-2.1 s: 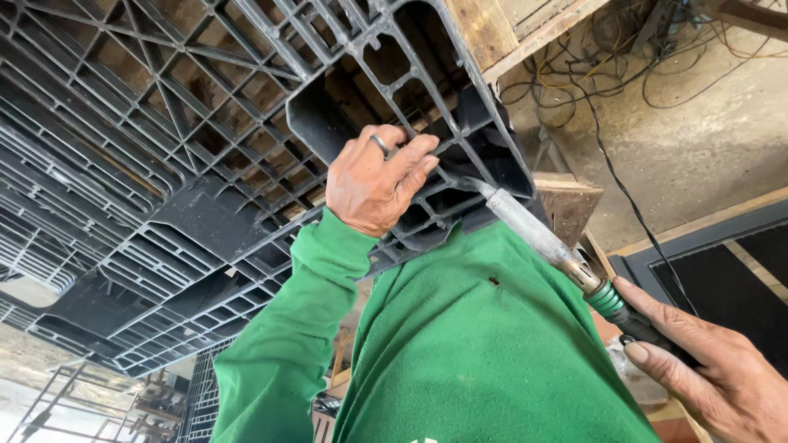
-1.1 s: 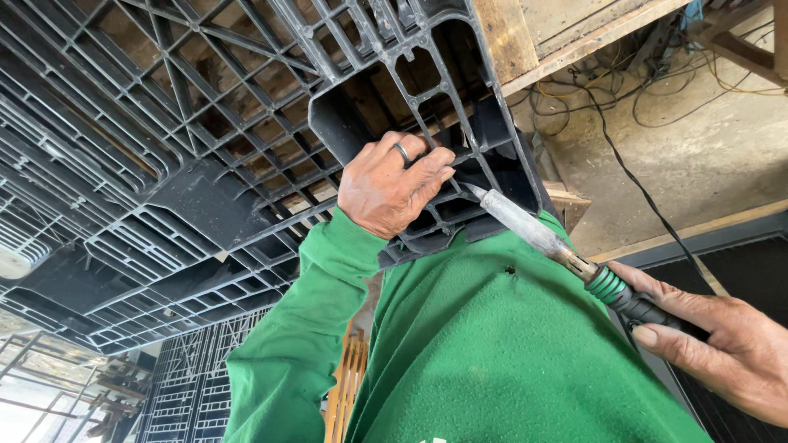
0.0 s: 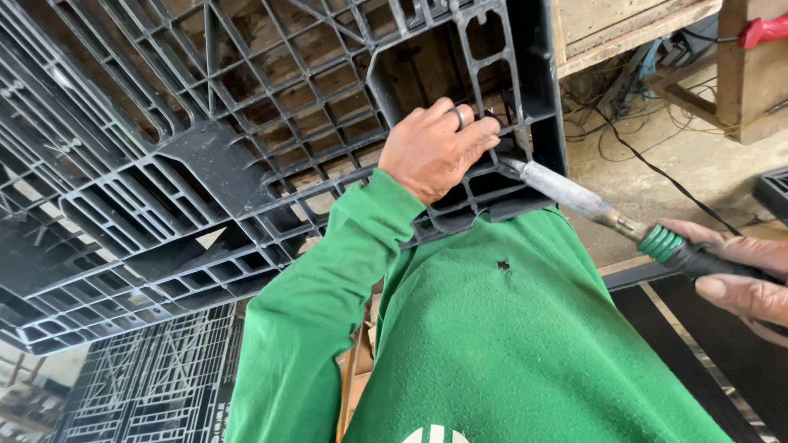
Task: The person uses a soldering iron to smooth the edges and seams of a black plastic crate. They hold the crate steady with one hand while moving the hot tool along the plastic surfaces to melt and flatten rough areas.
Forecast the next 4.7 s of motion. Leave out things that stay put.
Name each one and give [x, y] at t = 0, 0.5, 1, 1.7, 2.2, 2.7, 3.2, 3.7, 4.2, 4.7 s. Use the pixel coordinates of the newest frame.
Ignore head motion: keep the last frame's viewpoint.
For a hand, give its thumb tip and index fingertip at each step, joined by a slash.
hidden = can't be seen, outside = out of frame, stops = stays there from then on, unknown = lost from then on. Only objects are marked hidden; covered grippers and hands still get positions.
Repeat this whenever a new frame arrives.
soldering iron with green and black handle: [628, 228] [631, 224] [617, 198] [627, 209] [636, 208] [621, 168] [647, 125] [656, 181] [632, 195] [619, 186]
left hand: [495, 145]/[491, 126] [490, 150]/[484, 136] [473, 196]/[478, 136] [470, 194]/[480, 138] [485, 199]/[491, 146] [470, 217]/[403, 184] [381, 166]/[369, 191] [407, 170]/[366, 153] [466, 139]/[460, 110] [468, 135]/[463, 114]
right hand: [704, 284]/[669, 238] [709, 282]/[674, 230] [704, 233]/[659, 190] [699, 255]/[660, 205] [712, 249]/[677, 205] [687, 208]/[661, 154] [698, 199]/[683, 130] [722, 233]/[703, 170] [707, 237]/[678, 189] [694, 228]/[663, 176]

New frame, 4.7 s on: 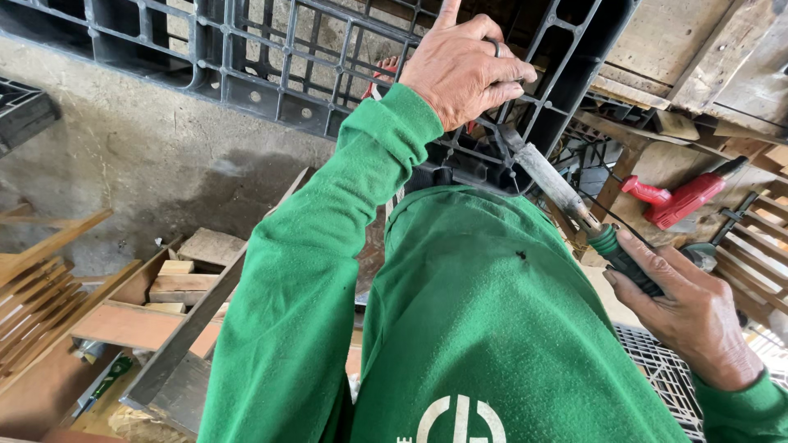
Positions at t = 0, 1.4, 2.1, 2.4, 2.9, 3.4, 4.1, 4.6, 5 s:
soldering iron with green and black handle: [586, 220] [568, 245] [548, 246] [536, 247] [502, 235] [500, 233] [497, 269] [461, 251] [467, 249]
left hand: [521, 90]/[529, 71] [530, 93]/[532, 96] [532, 95]/[551, 100] [531, 97]/[546, 100] [531, 91]/[546, 98] [533, 86]/[547, 93] [527, 84]/[551, 93] [524, 104]/[545, 102] [526, 101]/[548, 100]
right hand: [612, 283]/[626, 228] [575, 312]/[598, 267] [548, 331]/[566, 275] [525, 323]/[550, 271] [469, 304]/[513, 268] [472, 290]/[513, 259] [473, 319]/[460, 314] [457, 296]/[434, 285] [460, 293]/[437, 295]

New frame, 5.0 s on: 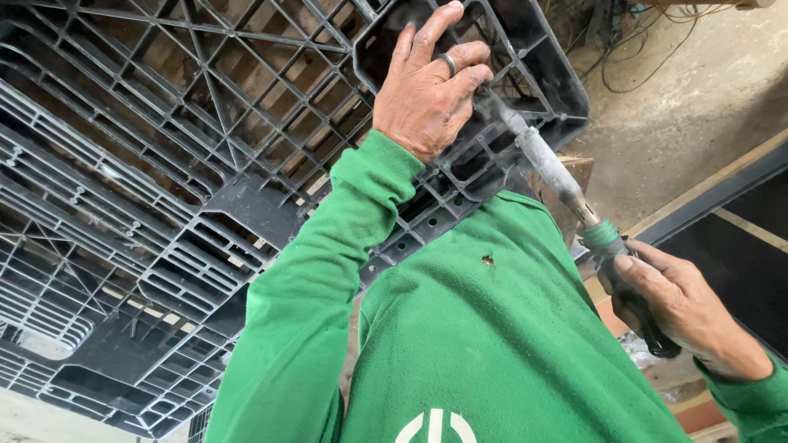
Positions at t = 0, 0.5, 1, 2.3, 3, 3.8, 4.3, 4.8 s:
soldering iron with green and black handle: [584, 213] [582, 210] [584, 210] [588, 207] [617, 192] [598, 108] [572, 105] [555, 104]
left hand: [472, 93]/[484, 76] [468, 99]/[483, 75] [468, 98]/[483, 76] [463, 96]/[479, 77] [462, 87]/[480, 72] [445, 138]/[465, 108] [450, 147]/[471, 112] [445, 149]/[463, 119]
right hand: [622, 260]/[607, 274] [617, 257]/[608, 276] [619, 257]/[608, 274] [619, 254]/[617, 271] [671, 278]/[657, 201] [757, 107]/[649, 95] [696, 54]/[606, 85] [708, 48]/[605, 74]

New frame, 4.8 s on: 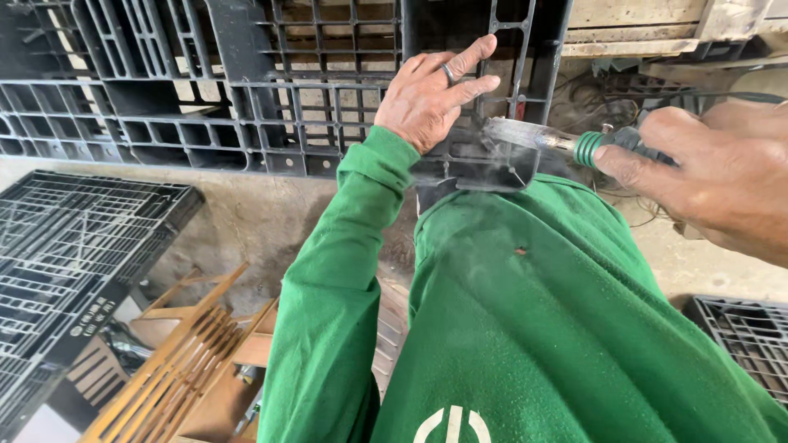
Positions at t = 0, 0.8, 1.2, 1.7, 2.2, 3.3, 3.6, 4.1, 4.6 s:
soldering iron with green and black handle: [561, 143] [602, 176] [593, 180] [590, 168] [572, 179] [614, 266] [595, 271] [582, 272] [577, 266]
left hand: [455, 98]/[493, 81] [449, 94]/[485, 80] [446, 87]/[481, 75] [447, 89]/[485, 76] [450, 88]/[487, 77] [524, 118]/[542, 100] [544, 149]/[563, 129] [541, 143]/[548, 139] [545, 143]/[540, 130]
right hand: [686, 200]/[614, 152] [677, 228]/[663, 188] [673, 225]/[652, 204] [662, 219]/[641, 182] [651, 255]/[608, 197] [583, 337]/[591, 302] [559, 325]/[607, 303] [564, 328]/[603, 300] [563, 322]/[600, 294]

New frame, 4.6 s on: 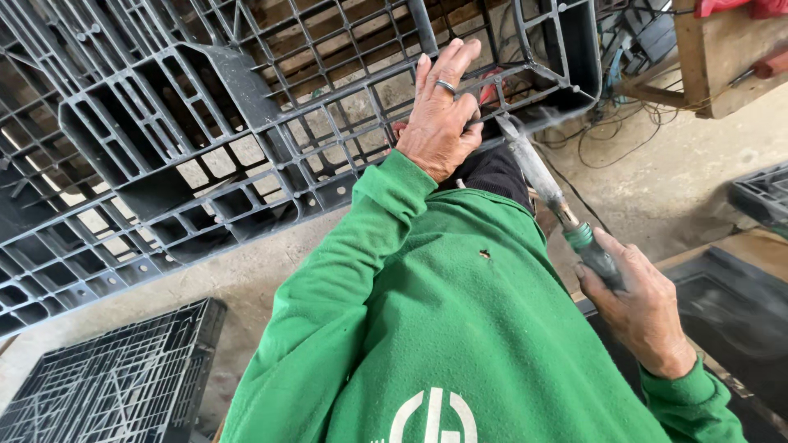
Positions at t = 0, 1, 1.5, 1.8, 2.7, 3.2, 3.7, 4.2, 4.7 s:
soldering iron with green and black handle: [565, 215] [565, 206] [563, 207] [555, 219] [557, 213] [571, 201] [572, 209] [547, 221] [537, 218]
left hand: [479, 125]/[468, 117] [472, 133]/[460, 115] [476, 132]/[473, 111] [463, 129]/[453, 126] [462, 128]/[453, 129] [462, 133]/[451, 129] [453, 149]/[437, 120] [458, 140]/[433, 82] [456, 139]/[432, 82]
right hand: [582, 271]/[599, 229] [598, 271]/[605, 225] [581, 263]/[592, 217] [572, 268]/[589, 229] [577, 265]/[589, 224] [602, 251]/[603, 209] [597, 275]/[596, 224] [578, 269]/[557, 270] [568, 266]/[543, 259]

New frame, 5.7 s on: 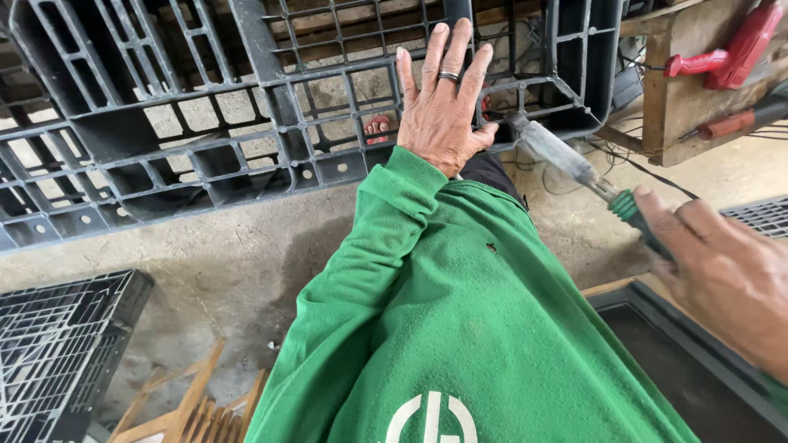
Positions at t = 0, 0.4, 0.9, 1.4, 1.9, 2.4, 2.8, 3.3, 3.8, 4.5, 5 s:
soldering iron with green and black handle: [602, 188] [622, 145] [626, 127] [649, 168] [599, 146] [607, 146] [605, 144] [609, 145] [608, 146] [604, 149] [620, 163]
left hand: [495, 132]/[485, 49] [496, 125]/[484, 40] [497, 121]/[482, 40] [497, 119]/[493, 81] [484, 113]/[489, 79] stops
right hand: [647, 260]/[642, 191] [717, 193]/[667, 134] [736, 169]/[667, 111] [722, 224]/[695, 156] [661, 203]/[646, 140] [663, 200]/[650, 138] [660, 196]/[654, 140] [667, 196]/[663, 142] [663, 196]/[659, 145] [658, 202]/[658, 152] [668, 223]/[678, 172]

